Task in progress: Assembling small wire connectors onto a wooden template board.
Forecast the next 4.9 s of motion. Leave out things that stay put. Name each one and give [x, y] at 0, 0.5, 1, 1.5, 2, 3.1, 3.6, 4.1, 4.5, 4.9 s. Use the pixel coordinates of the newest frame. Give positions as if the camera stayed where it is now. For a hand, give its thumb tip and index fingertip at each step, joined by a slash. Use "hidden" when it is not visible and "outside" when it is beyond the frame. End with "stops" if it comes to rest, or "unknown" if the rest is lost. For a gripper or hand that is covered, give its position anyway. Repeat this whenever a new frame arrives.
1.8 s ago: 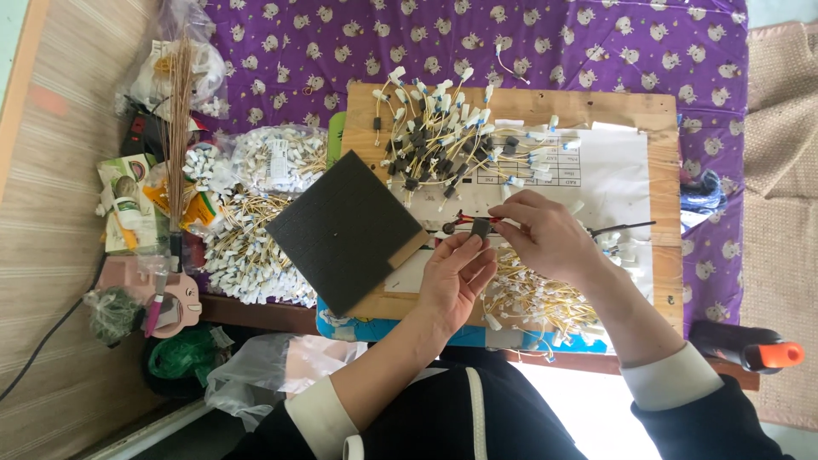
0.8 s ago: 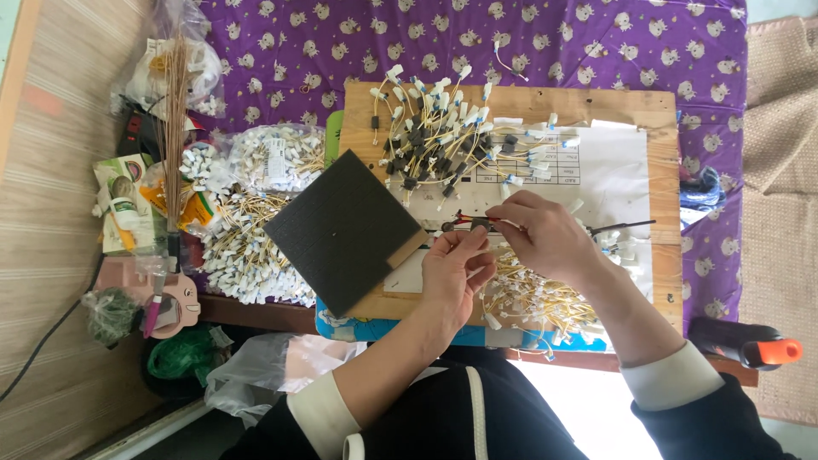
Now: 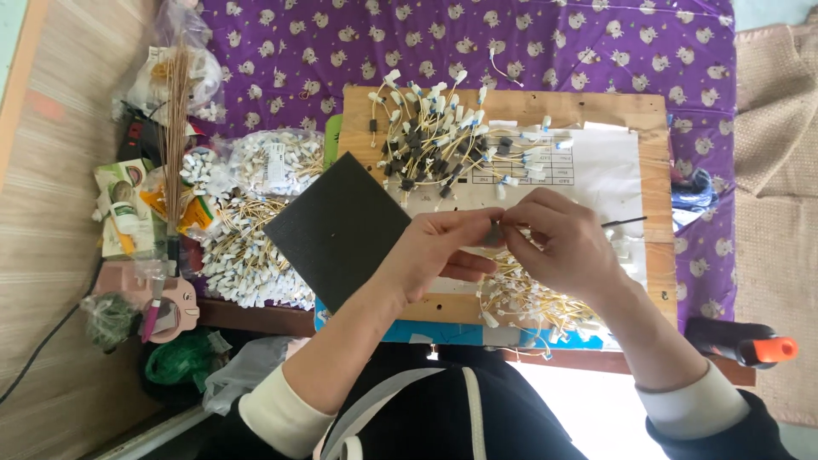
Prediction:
yellow wire with white connectors: [491, 226] [487, 240] [481, 207] hidden hidden hidden hidden hidden hidden hidden
yellow wire with white connectors: hidden hidden hidden [483, 248] [463, 237] [467, 232] [477, 216] [476, 232] [488, 234] [485, 220]
left hand: [491, 222]/[503, 212] [468, 211]/[488, 197] [487, 207]/[500, 196] [387, 268]/[411, 252] [372, 284]/[374, 278] [475, 234]/[467, 234] [466, 221]/[494, 241] [495, 247]/[486, 215] [485, 243]/[490, 202] [485, 221]/[497, 212]
right hand: [509, 225]/[501, 224] [506, 239]/[497, 243] [539, 197]/[536, 205] [531, 251]/[513, 254] [467, 220]/[467, 219] [490, 223]/[480, 214] [496, 210]/[492, 206] [502, 234]/[498, 233] [509, 238]/[504, 238] [521, 217]/[504, 215]

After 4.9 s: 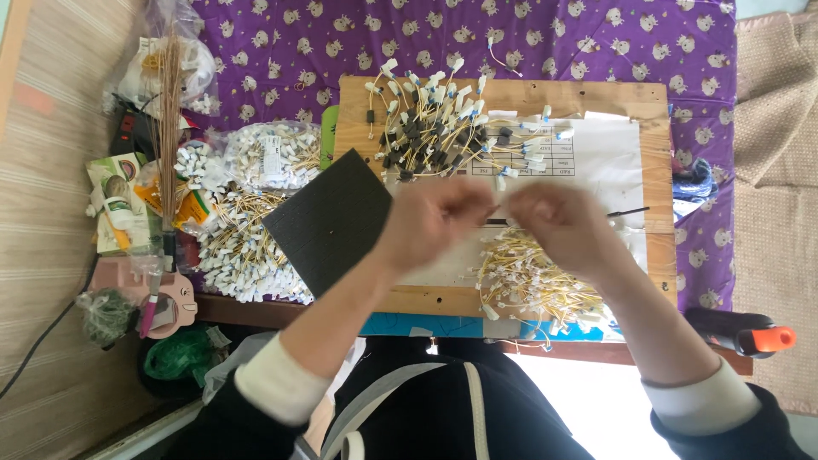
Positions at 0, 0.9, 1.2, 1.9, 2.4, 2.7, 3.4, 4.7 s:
black foam sheet on brown backing: [343, 233] [347, 230] [336, 234] [355, 256] stops
yellow wire with white connectors: hidden [478, 227] [462, 228] [466, 228] [466, 225] [466, 222] [465, 223] [486, 220]
small black foam piece: hidden hidden hidden hidden [461, 229] [477, 221] [475, 217] [487, 220]
left hand: [486, 210]/[498, 201] [356, 315]/[349, 304] [374, 328]/[339, 321] [385, 323]/[366, 308] [454, 238]/[442, 220] [475, 236]/[462, 230] [475, 225]/[466, 223] [481, 197]/[501, 203]
right hand: [523, 206]/[505, 204] [507, 221]/[501, 218] [461, 207]/[460, 205] [493, 220]/[483, 205] [492, 211]/[481, 199] [494, 211]/[482, 200] [494, 211]/[482, 199] [506, 217]/[502, 223]

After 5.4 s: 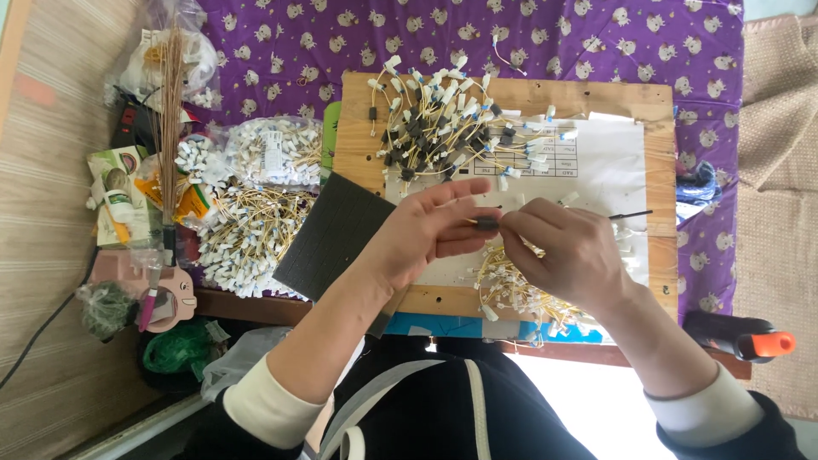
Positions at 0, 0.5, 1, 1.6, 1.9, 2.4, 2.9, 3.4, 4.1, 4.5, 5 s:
yellow wire with white connectors: hidden hidden [486, 242] [463, 227] [463, 227] [467, 224] [467, 224] [465, 224] [471, 217] stops
small black foam piece: hidden hidden hidden hidden [438, 253] [495, 239] [492, 245] [476, 221] stops
left hand: [473, 202]/[489, 186] [447, 153]/[452, 139] [386, 314]/[405, 281] [386, 370]/[347, 372] [433, 273]/[424, 258] [495, 240]/[473, 219] [494, 262]/[483, 265] [480, 232]/[482, 238] [482, 224]/[488, 260] [468, 199]/[492, 209] [465, 214]/[472, 198]
right hand: [507, 222]/[503, 233] [559, 200]/[546, 185] [519, 236]/[514, 239] [473, 210]/[476, 212] [489, 215]/[482, 203] [479, 222]/[479, 191] [475, 228]/[476, 186] [491, 214]/[481, 204] [494, 205]/[491, 206] [499, 220]/[495, 220] [503, 225]/[493, 229]

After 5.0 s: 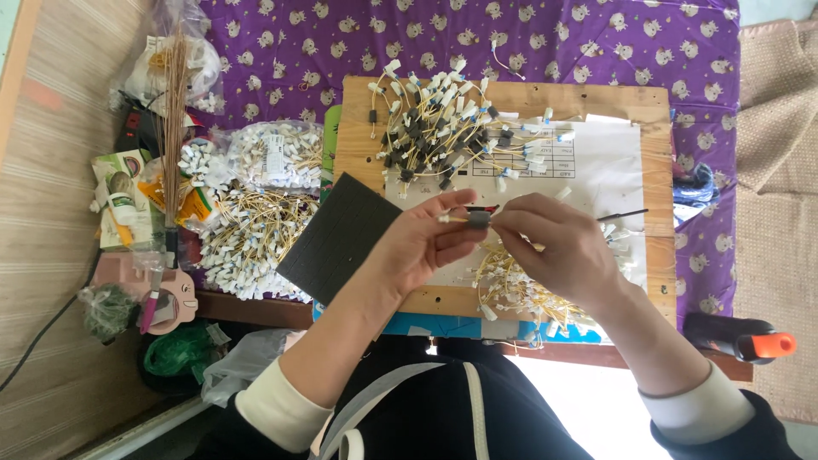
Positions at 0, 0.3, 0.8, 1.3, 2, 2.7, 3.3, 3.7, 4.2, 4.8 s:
yellow wire with white connectors: hidden hidden hidden [513, 228] [467, 230] [466, 224] [472, 219] [476, 214] [476, 211] hidden
left hand: [462, 213]/[469, 198] [473, 229]/[476, 186] [445, 143]/[448, 130] [395, 247]/[409, 229] [406, 255]/[418, 240] [479, 233]/[471, 235] [488, 213]/[474, 234] [453, 182]/[487, 207] [469, 201]/[480, 187] [498, 239]/[528, 206]
right hand: [499, 223]/[489, 227] [497, 230]/[495, 231] [559, 200]/[547, 189] [531, 236]/[525, 243] [490, 211]/[481, 213] [495, 211]/[481, 198] [497, 213]/[485, 209] [498, 216]/[492, 213] [502, 221]/[496, 219] [511, 232]/[494, 238]

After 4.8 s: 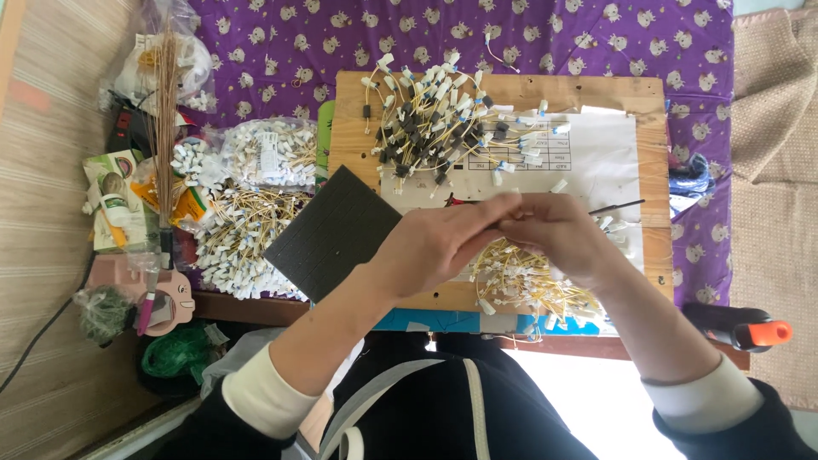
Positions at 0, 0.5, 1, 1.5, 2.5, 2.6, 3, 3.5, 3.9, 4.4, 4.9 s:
yellow wire with white connectors: hidden hidden [463, 218] [454, 223] [458, 220] [456, 220] [471, 212] [482, 214] [467, 218] hidden hidden
small black foam piece: hidden hidden hidden [442, 245] [467, 216] [468, 214] [476, 210] [485, 221] [474, 214] hidden hidden
left hand: [493, 232]/[522, 197] [421, 185]/[418, 187] [380, 275]/[391, 262] [436, 256]/[431, 250] [463, 223]/[458, 222] [466, 218]/[459, 221] [471, 207]/[475, 234] [480, 215]/[488, 202] [449, 186]/[466, 182] [482, 227]/[499, 203] [388, 252]/[393, 250]
right hand: [507, 224]/[490, 231] [523, 250]/[523, 243] [491, 210]/[484, 205] [465, 199]/[465, 201] [485, 207]/[474, 201] [485, 207]/[474, 201] [491, 206]/[481, 202] [502, 211]/[493, 215] [497, 215]/[488, 219] [492, 219]/[484, 219] [470, 245]/[471, 237]

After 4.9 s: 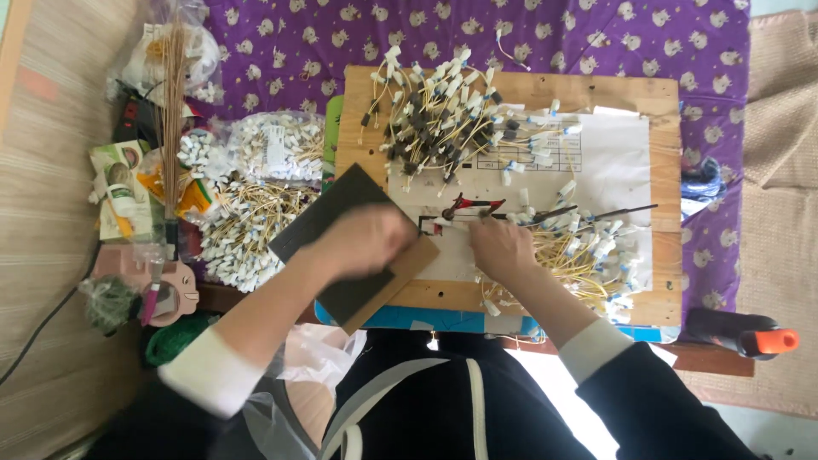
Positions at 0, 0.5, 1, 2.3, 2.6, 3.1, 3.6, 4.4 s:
yellow wire with white connectors: hidden [478, 267] [470, 219] [470, 217] [477, 212] [489, 219] [479, 218] [477, 228]
left hand: [396, 251]/[401, 249] [366, 293]/[378, 284] [369, 297]/[366, 288] [482, 211]/[473, 215] [480, 216]/[480, 234] [489, 225]/[495, 206] [467, 200]/[486, 182] [484, 245]/[489, 181]
right hand: [478, 246]/[479, 238] [487, 262]/[484, 257] [488, 204]/[480, 195] [498, 205]/[488, 192] [499, 200]/[490, 199] [509, 211]/[500, 213] [505, 217]/[500, 219] [502, 224]/[495, 227]

